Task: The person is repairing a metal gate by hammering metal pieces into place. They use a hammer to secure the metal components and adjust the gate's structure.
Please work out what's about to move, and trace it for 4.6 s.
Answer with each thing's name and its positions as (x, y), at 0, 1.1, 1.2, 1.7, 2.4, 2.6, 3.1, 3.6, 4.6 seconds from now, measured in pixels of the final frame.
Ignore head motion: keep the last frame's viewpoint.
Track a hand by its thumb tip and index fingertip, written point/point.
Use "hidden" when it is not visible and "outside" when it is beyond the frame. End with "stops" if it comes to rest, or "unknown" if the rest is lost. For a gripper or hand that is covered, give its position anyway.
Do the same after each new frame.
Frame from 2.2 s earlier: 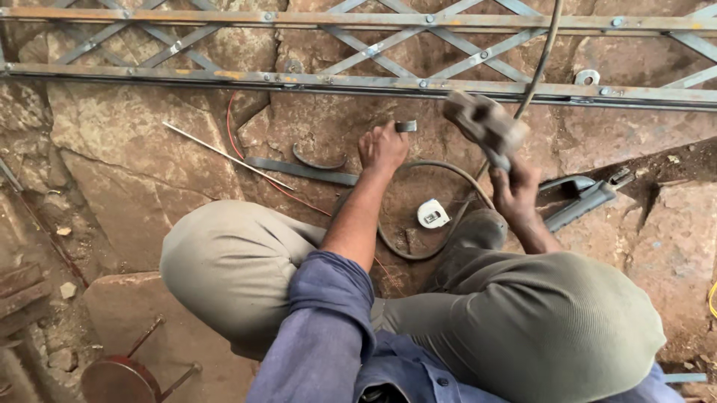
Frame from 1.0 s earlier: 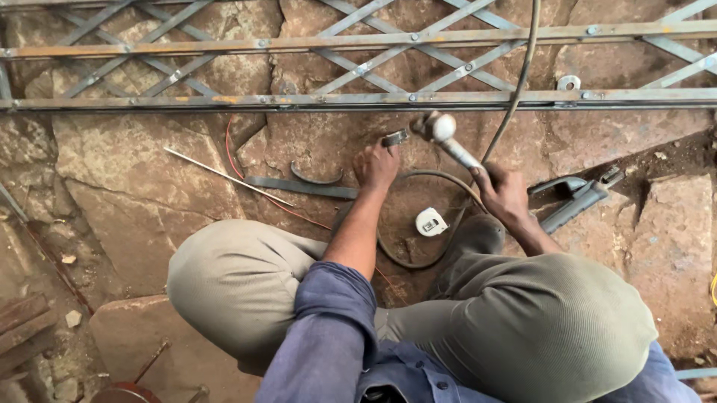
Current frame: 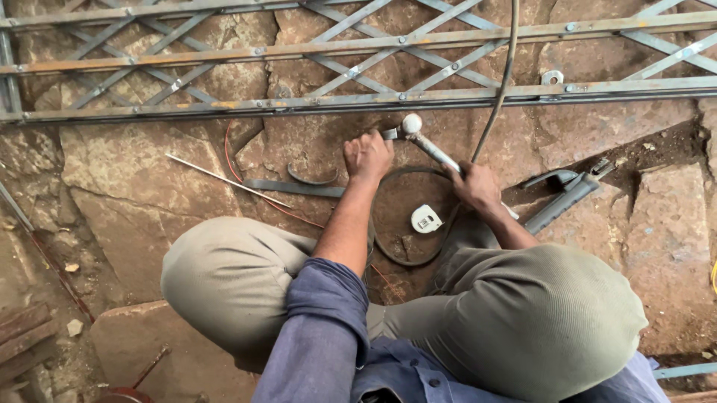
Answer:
steel-handled hammer: (439, 154) (444, 157) (453, 160) (442, 157) (453, 165) stops
curved metal strip: (387, 135) (390, 139) (390, 143) (389, 143) (362, 147) (363, 149) (371, 153) (382, 152) (397, 149)
left hand: (390, 137)/(377, 140) (391, 142)/(382, 157) (392, 147)/(380, 154) (386, 145)/(379, 156) (361, 144)/(366, 155) (362, 144)/(369, 159) (373, 146)/(370, 154) (390, 150)/(382, 156) (393, 145)/(386, 142)
right hand: (446, 167)/(458, 172) (458, 171)/(464, 174) (463, 169)/(467, 174) (451, 173)/(459, 175) (465, 178)/(477, 186) stops

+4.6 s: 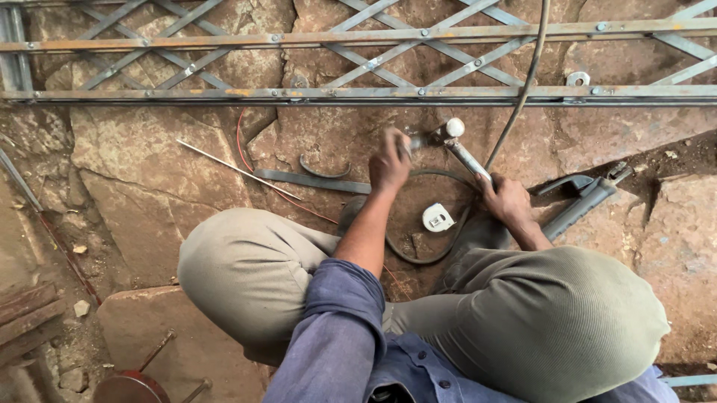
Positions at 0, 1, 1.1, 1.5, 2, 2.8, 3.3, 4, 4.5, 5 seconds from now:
steel-handled hammer: (470, 162) (503, 151) (488, 155) (489, 151) (467, 153) (558, 134) (558, 134) (497, 159) (445, 169) (454, 160)
curved metal strip: (407, 144) (410, 133) (411, 134) (405, 138) (389, 139) (464, 94) (464, 107) (387, 138) stops
left hand: (403, 140)/(396, 137) (403, 139)/(398, 121) (403, 140)/(397, 121) (399, 143)/(390, 133) (390, 139)/(377, 136) (446, 93)/(441, 83) (440, 107)/(435, 101) (398, 138)/(381, 140) (423, 149)/(413, 157) (408, 146)/(395, 147)
right hand: (479, 176)/(489, 183) (497, 167)/(493, 167) (481, 167)/(482, 165) (487, 166)/(488, 166) (479, 171)/(487, 182) (486, 110)/(486, 92) (484, 119)/(480, 110) (482, 148)/(482, 134) (478, 150)/(481, 140) (481, 152)/(484, 143)

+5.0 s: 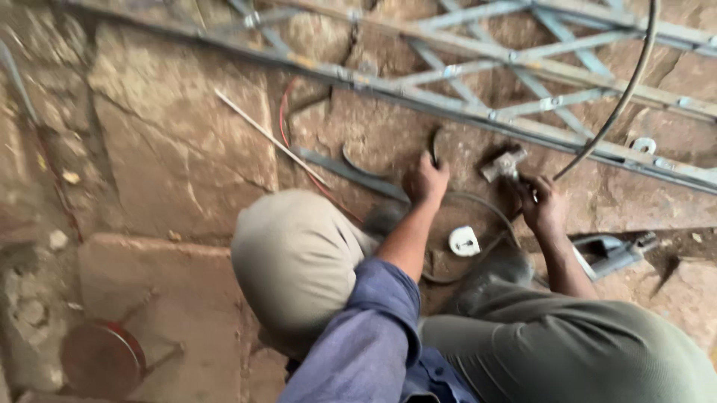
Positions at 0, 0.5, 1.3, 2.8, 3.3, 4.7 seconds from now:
steel-handled hammer: (532, 198) (552, 197) (568, 196) (537, 202) (552, 201) (551, 201)
curved metal strip: (436, 156) (454, 151) stops
curved metal strip: (361, 170) (361, 170) (361, 170) (426, 76) (515, 47) (503, 47)
left hand: (446, 162)/(431, 160) (442, 148)/(431, 142) (405, 157)/(388, 139) (421, 74)/(420, 61) (489, 54)/(501, 32) (486, 68)/(485, 54)
right hand: (519, 186)/(523, 178) (511, 170)/(514, 156) (514, 170)/(518, 157) (510, 189)/(513, 177) (514, 185)/(516, 171) (516, 183)/(519, 169)

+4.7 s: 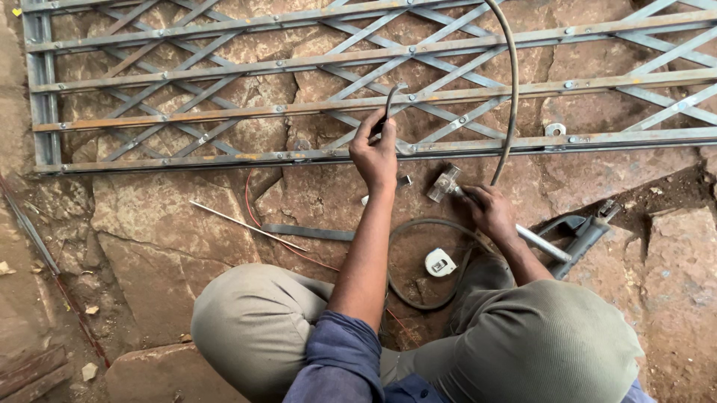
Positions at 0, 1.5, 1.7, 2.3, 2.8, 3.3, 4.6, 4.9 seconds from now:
curved metal strip: (388, 107) (413, 94) (415, 97) (412, 104) (410, 104) (410, 104) (412, 110) (414, 108)
left hand: (390, 121)/(386, 111) (403, 104)/(406, 88) (393, 108)/(395, 92) (385, 114)/(385, 102) stops
right hand: (466, 200)/(464, 187) (519, 107)/(499, 99) (479, 125)/(458, 105) (442, 111)/(443, 98) (441, 111)/(445, 98) (441, 110)/(444, 98) (447, 114)/(445, 104) (452, 110)/(447, 95)

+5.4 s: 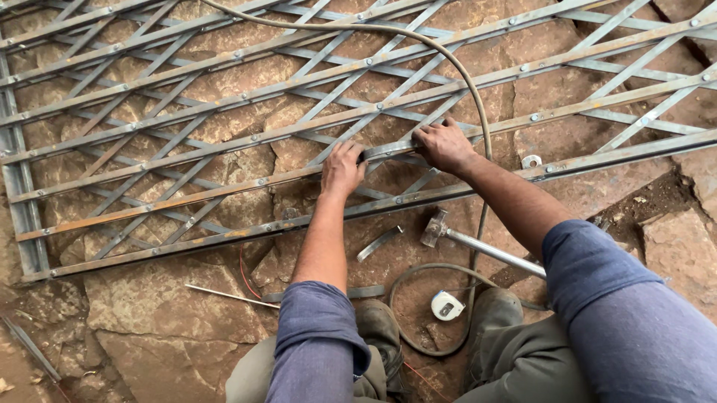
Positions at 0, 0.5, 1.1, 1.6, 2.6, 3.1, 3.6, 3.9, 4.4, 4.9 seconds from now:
curved metal strip: (389, 149) (390, 150) (389, 154) (391, 153) (392, 148) (389, 147) (393, 149) (389, 154) (390, 150) (377, 128)
left hand: (364, 163)/(363, 151) (366, 163)/(365, 152) (372, 161)/(367, 149) (371, 159)/(369, 142) (369, 133)/(373, 144) (368, 135)/(373, 144) (367, 144)/(370, 153) (365, 150)/(365, 157) (365, 145)/(368, 147) (319, 128)/(321, 135)
right hand: (421, 150)/(419, 139) (424, 147)/(420, 138) (404, 154)/(391, 138) (400, 151)/(389, 140) (404, 151)/(389, 130) (411, 144)/(411, 138) (419, 150)/(417, 140) (416, 156)/(410, 143) (417, 143)/(418, 139) (446, 188)/(428, 182)

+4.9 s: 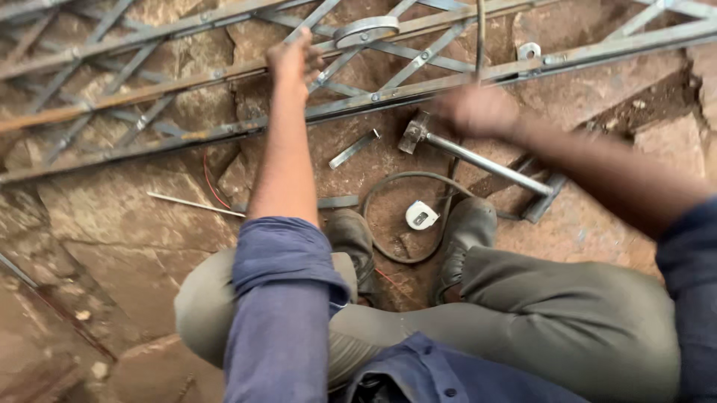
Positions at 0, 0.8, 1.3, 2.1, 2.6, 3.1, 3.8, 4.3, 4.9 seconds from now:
white tape measure: (420, 216) (456, 161) (460, 173) (512, 140) (515, 135) (519, 190) (522, 171) (538, 180) (513, 117)
left hand: (306, 32)/(309, 42) (448, 156)/(488, 126) (408, 92)/(398, 57) (355, 135)/(345, 90) (328, 133)/(324, 105) (322, 130)/(318, 114) (331, 130)/(320, 107) (274, 103)/(261, 78) (265, 193)/(276, 174)
right hand: (450, 113)/(430, 104) (458, 157)/(460, 142) (465, 184)/(465, 165) (514, 129)/(518, 120) (515, 124)/(517, 114) (513, 185)/(518, 168) (523, 158)/(527, 151) (539, 173)/(543, 161) (522, 120)/(524, 111)

